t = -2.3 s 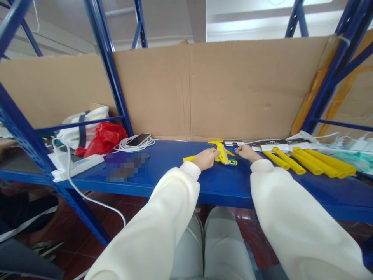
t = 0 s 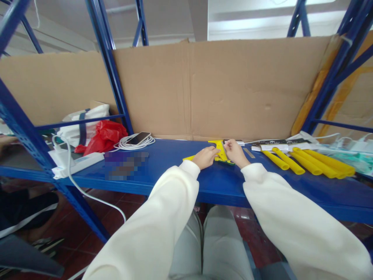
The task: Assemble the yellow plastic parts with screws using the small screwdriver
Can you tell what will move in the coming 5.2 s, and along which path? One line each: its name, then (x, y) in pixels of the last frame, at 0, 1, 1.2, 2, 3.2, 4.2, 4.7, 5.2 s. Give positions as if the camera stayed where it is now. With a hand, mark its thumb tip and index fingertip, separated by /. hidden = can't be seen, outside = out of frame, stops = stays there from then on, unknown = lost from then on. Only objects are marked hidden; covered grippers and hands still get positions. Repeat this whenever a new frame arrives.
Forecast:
yellow T-shaped plastic scraper: (199, 156) (199, 156) (200, 156) (199, 156) (210, 152) (204, 153) (206, 161) (206, 161)
left hand: (215, 155)/(220, 154) (215, 156)/(220, 155) (215, 156)/(221, 155) (215, 154)/(219, 153) (212, 155)/(217, 146) (212, 143)/(209, 142) (216, 153)/(215, 151) (217, 153)/(215, 151)
right hand: (223, 146)/(225, 146) (222, 144)/(223, 145) (221, 145)/(222, 147) (219, 147)/(223, 143) (216, 152)/(219, 152) (245, 152)/(240, 151) (243, 152)/(239, 153) unknown

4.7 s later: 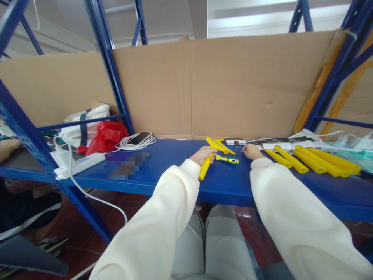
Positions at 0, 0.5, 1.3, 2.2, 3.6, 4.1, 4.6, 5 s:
green and yellow screwdriver: (227, 159) (227, 159) (227, 159) (226, 159) (230, 139) stops
left hand: (217, 152)/(217, 150) (218, 152)/(216, 150) (218, 152)/(218, 150) (211, 150)/(211, 148) stops

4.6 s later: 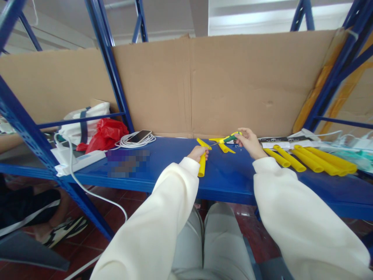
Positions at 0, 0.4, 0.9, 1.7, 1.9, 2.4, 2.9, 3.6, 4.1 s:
right hand: (231, 132)/(236, 131) (234, 129)/(235, 132) (232, 135)/(234, 131) (234, 129)/(240, 134) (236, 126)/(238, 134) (235, 128)/(240, 135) stops

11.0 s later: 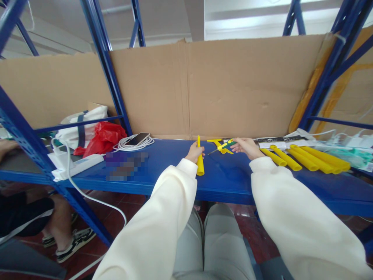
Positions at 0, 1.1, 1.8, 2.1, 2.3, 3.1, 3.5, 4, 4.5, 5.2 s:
yellow T-shaped plastic scraper: (200, 157) (210, 151) (212, 150) (212, 149) (213, 149) (215, 150) (214, 146) (215, 147) (209, 153) (209, 156)
green and yellow screwdriver: (228, 144) (224, 156) stops
left hand: (204, 148)/(203, 142) (212, 158)/(221, 156) (211, 154)/(219, 149) (212, 154)/(219, 147) (212, 153)/(220, 148) (214, 154)/(223, 150) (212, 152)/(220, 146) (210, 156)/(223, 147) (214, 149)/(216, 132) (216, 151)/(213, 136)
right hand: (230, 139)/(232, 142) (240, 153)/(237, 154) (219, 150)/(221, 150) (218, 149)/(221, 148) (218, 149)/(222, 146) (222, 152)/(223, 145) (218, 148)/(221, 143) (221, 146)/(224, 142) (245, 144)/(242, 145) (240, 148)/(236, 149)

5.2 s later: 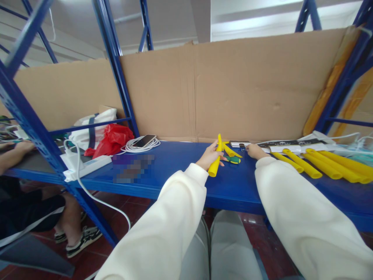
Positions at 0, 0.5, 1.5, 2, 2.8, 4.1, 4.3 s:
green and yellow screwdriver: (233, 160) (233, 160) (233, 160) (233, 160) (233, 160) (240, 139) (240, 139)
left hand: (224, 154)/(220, 138) (224, 153)/(219, 139) (225, 157)/(225, 141) (226, 159)/(228, 142) (228, 158)/(229, 141) (216, 155)/(211, 144) (216, 155)/(212, 144)
right hand: (248, 151)/(244, 152) (248, 154)/(244, 152) (224, 143)/(228, 140) (225, 144)/(229, 140) (225, 142)/(226, 141) (242, 135)/(245, 139) (242, 133)/(246, 139)

